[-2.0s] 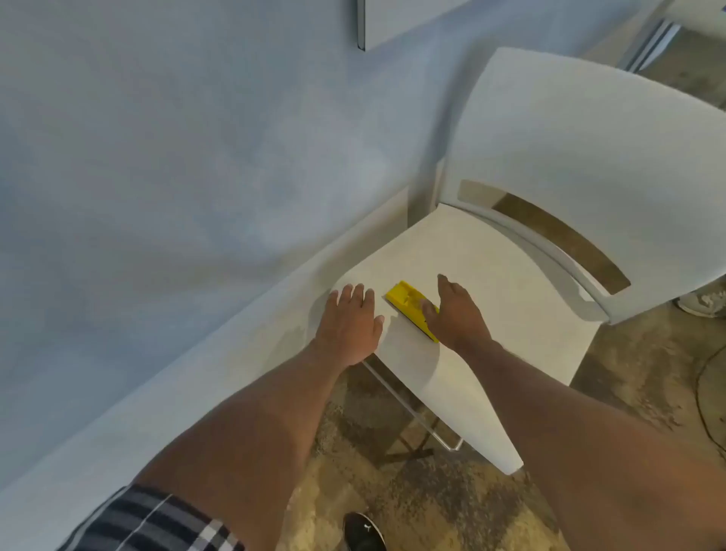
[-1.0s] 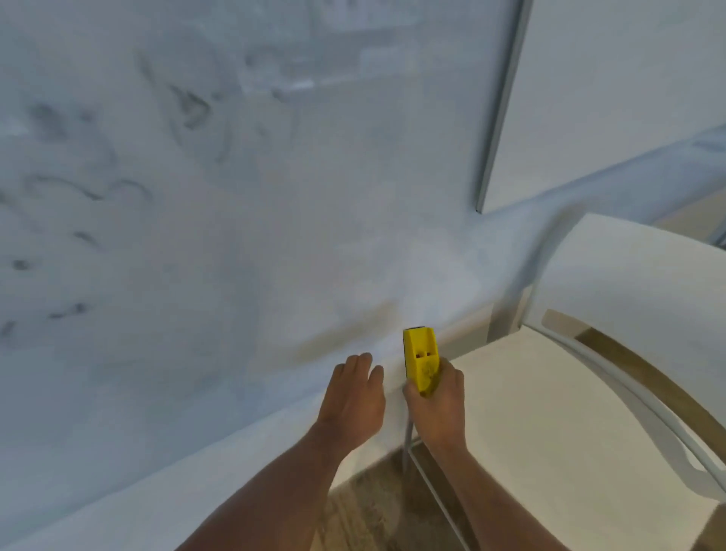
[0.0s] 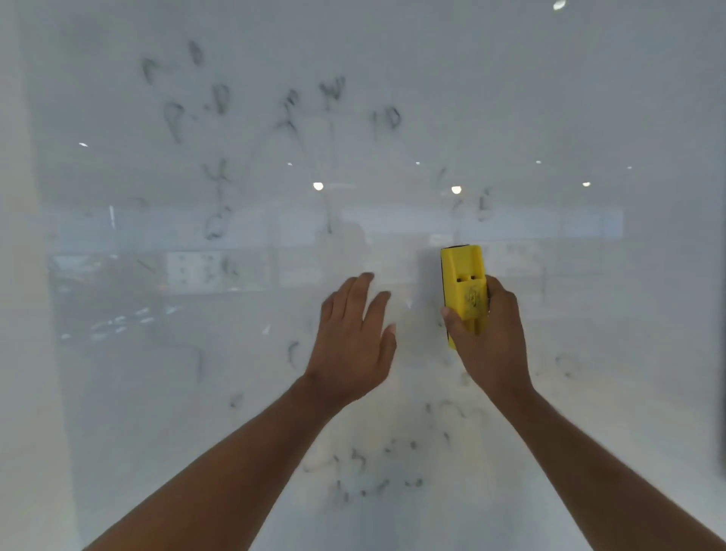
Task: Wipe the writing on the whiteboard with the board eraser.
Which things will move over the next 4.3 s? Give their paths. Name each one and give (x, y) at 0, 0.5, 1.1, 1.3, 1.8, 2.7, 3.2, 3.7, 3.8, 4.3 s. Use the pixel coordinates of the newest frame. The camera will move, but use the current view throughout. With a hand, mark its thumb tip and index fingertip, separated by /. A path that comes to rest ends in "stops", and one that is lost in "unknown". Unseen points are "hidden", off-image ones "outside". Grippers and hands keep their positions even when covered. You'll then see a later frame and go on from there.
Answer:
yellow board eraser: (465, 293) (360, 152) (200, 149) (200, 138) (153, 156) (202, 24) outside (151, 257) (158, 311) (148, 276)
left hand: (386, 328)/(379, 298) (191, 229)/(176, 200) (119, 227)/(111, 202) (118, 228)/(110, 200) (119, 229)/(106, 200) (112, 228)/(97, 196) (111, 229)/(96, 196) (74, 238)/(74, 202) (74, 242)/(78, 205) (75, 240)/(71, 203)
right hand: (448, 310)/(475, 285) (350, 180)/(363, 134) (219, 177)/(192, 152) (228, 144)/(202, 117) (170, 171)/(139, 151) (212, 52)/(195, 11) (225, 26)/outside (182, 277)/(145, 266) (184, 309)/(156, 309) (177, 287)/(142, 281)

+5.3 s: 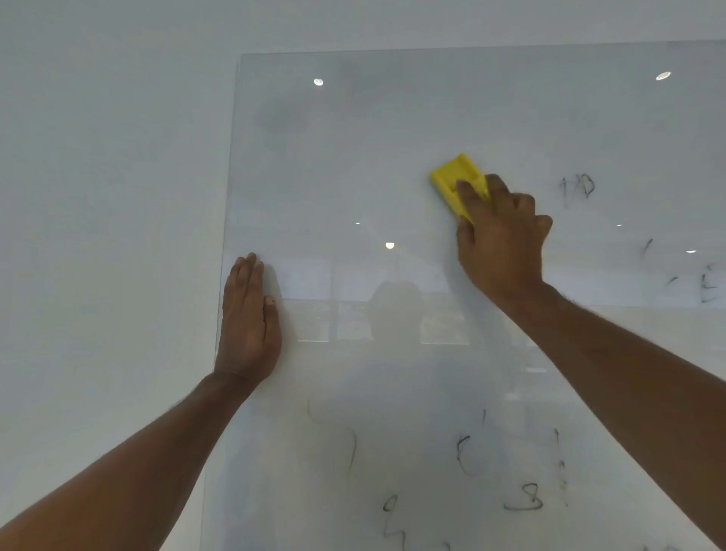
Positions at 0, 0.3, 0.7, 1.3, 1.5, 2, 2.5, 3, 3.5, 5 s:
yellow board eraser: (467, 192) (318, 344) (308, 278) (374, 423) (498, 233) (498, 340) (504, 230) (648, 144) (461, 351) (633, 382)
left hand: (262, 299)/(255, 262) (248, 310)/(242, 262) (249, 305)/(232, 259) (287, 304)/(272, 266) (319, 307)/(301, 270) (381, 285)/(366, 250) (381, 286)/(365, 250) (380, 284)/(364, 249) (373, 286)/(359, 251) (422, 268)/(405, 233)
right hand: (458, 224)/(455, 186) (342, 360)/(308, 346) (329, 293)/(298, 276) (403, 429)/(372, 422) (508, 259)/(497, 225) (537, 343)/(503, 319) (524, 255)/(496, 224) (629, 173)/(642, 132) (495, 371)/(459, 354) (666, 384)/(637, 359)

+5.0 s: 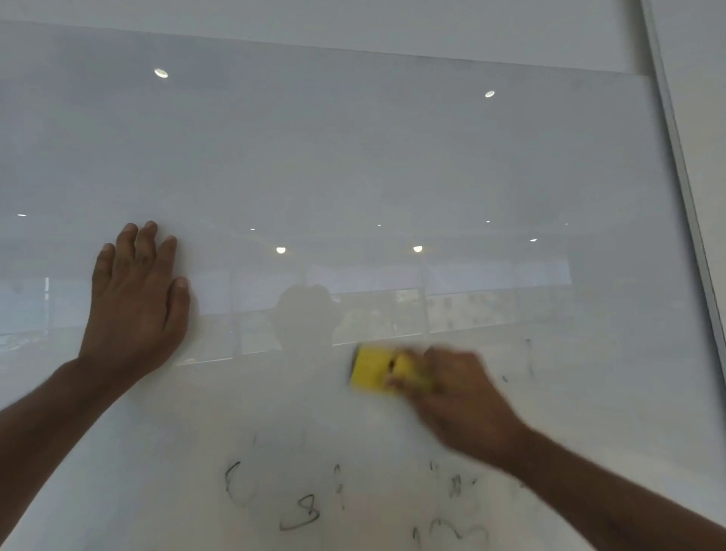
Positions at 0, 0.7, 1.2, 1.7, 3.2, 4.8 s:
yellow board eraser: (395, 373) (296, 372) outside (103, 526) outside (418, 418)
left hand: (177, 281)/(163, 242) (132, 324)/(119, 281) (82, 359)/(66, 310) (36, 383)/(31, 334) outside (141, 417)/(125, 366)
right hand: (418, 370)/(399, 350) (313, 402)/(284, 374) outside outside/(90, 535) outside (439, 437)/(419, 409)

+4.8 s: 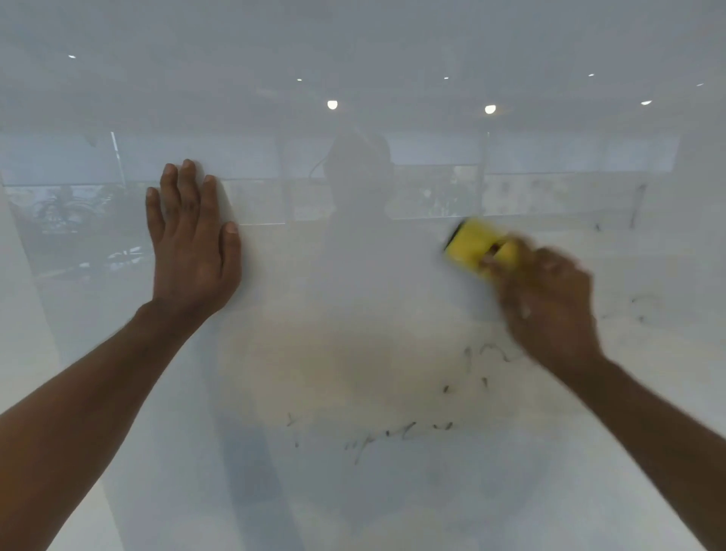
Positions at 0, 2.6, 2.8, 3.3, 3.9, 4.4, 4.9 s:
yellow board eraser: (491, 255) (441, 447) (516, 286) (401, 483) (315, 482) (366, 306) (398, 407)
left hand: (226, 223)/(205, 173) (279, 236)/(269, 187) (261, 252)/(251, 203) (252, 257)/(242, 210) (239, 275)/(232, 231) (248, 302)/(245, 260) (383, 429)/(385, 387)
right hand: (510, 274)/(495, 245) (455, 444)/(432, 435) (521, 316)/(517, 282) (423, 498)/(389, 489) (326, 494)/(304, 490) (378, 356)/(354, 326) (393, 420)/(377, 400)

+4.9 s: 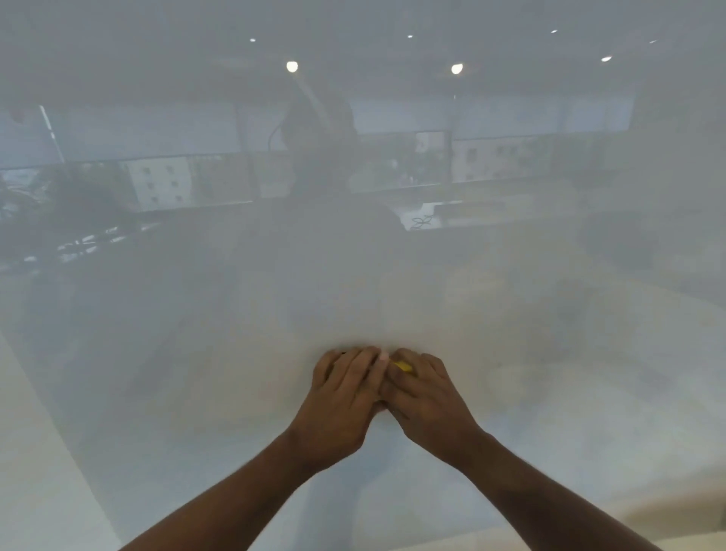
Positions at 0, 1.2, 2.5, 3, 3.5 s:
yellow board eraser: (390, 370) (487, 327) (344, 122) (171, 68) (531, 165)
left hand: (377, 394)/(376, 352) (464, 343)/(474, 314) (335, 154)/(285, 111) (214, 98)/(136, 96) (512, 180)/(503, 137)
right hand: (386, 384)/(369, 366) (575, 315)/(555, 284) (557, 319)/(546, 287) unknown

